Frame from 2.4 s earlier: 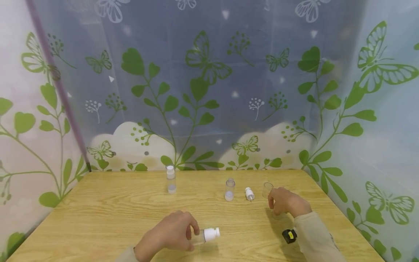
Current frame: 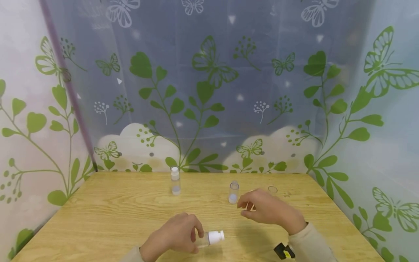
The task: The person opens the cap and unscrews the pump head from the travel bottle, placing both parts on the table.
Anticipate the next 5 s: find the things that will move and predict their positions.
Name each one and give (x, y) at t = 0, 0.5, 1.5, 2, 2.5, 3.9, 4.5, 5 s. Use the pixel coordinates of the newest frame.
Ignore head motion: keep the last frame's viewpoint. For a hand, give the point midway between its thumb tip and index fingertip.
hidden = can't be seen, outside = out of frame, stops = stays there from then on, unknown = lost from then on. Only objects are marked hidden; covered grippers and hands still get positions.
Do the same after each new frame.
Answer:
right hand: (238, 208) (228, 217) (216, 229) (216, 231) stops

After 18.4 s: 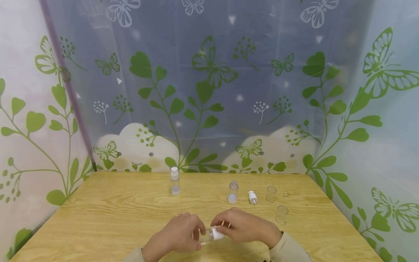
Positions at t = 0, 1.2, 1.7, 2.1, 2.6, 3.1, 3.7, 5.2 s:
white pump head: (218, 233) (219, 234) (219, 234) (223, 231) (233, 222) (238, 217) (247, 210) (261, 217)
right hand: (213, 225) (215, 231) (215, 231) (218, 228) (227, 221) (232, 216) (240, 207) (254, 209)

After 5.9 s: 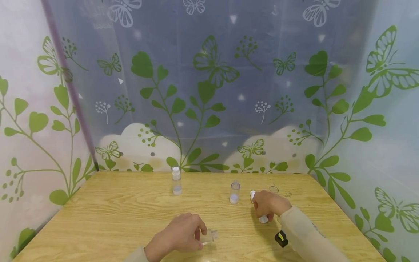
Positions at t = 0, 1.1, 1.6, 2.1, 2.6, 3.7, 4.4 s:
clear travel bottle body: (207, 237) (206, 236) (207, 237) (207, 236) (217, 221) (234, 205) (238, 208)
left hand: (205, 236) (204, 235) (204, 236) (205, 235) (216, 224) (234, 204) (238, 207)
right hand: (256, 209) (256, 210) (256, 210) (256, 208) (256, 204) (259, 216) (258, 224)

